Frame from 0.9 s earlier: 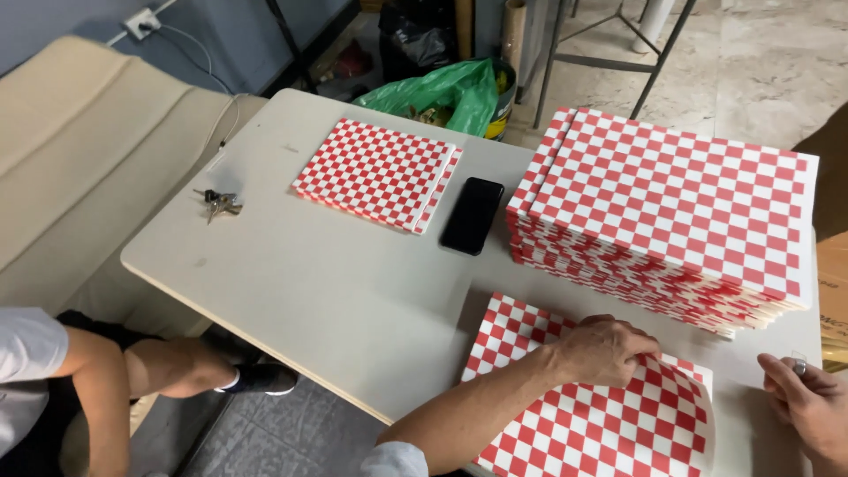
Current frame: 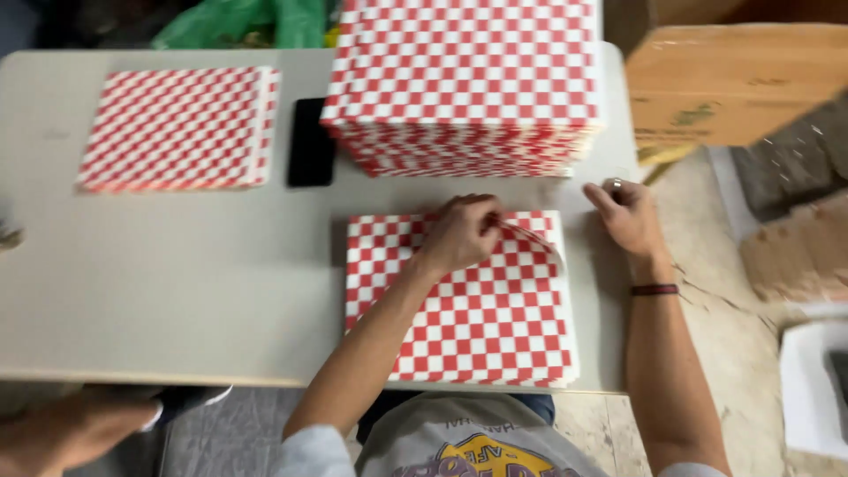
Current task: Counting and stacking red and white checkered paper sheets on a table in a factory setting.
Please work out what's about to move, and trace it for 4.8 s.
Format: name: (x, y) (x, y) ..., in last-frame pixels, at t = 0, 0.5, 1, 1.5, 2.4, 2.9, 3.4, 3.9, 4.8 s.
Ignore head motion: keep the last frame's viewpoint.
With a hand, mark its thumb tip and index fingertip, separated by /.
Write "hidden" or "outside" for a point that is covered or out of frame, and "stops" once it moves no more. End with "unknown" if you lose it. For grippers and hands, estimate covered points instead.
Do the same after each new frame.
left hand: (497, 233)/(503, 227) (508, 218)/(488, 240) (511, 236)/(512, 214) (516, 224)/(492, 234) (515, 213)/(500, 238) (512, 230)/(500, 223) (514, 211)/(498, 237) (502, 209)/(491, 239) (520, 217)/(501, 230)
right hand: (586, 185)/(600, 211) (579, 234)/(557, 205) (607, 240)/(585, 193) (583, 234)/(558, 202) (584, 237)/(564, 200) (575, 242)/(548, 205) (583, 238)/(559, 200) (592, 237)/(566, 198) (572, 239)/(548, 201)

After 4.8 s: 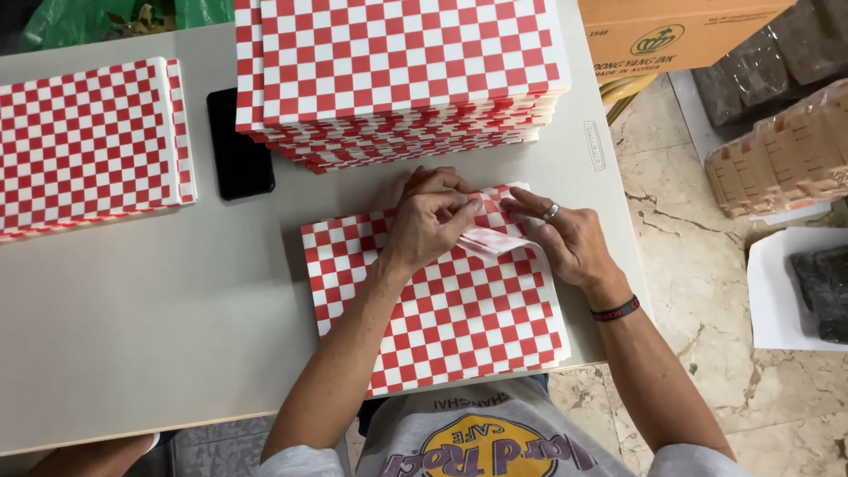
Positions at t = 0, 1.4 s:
right hand: (541, 226)/(511, 183) (564, 218)/(544, 179)

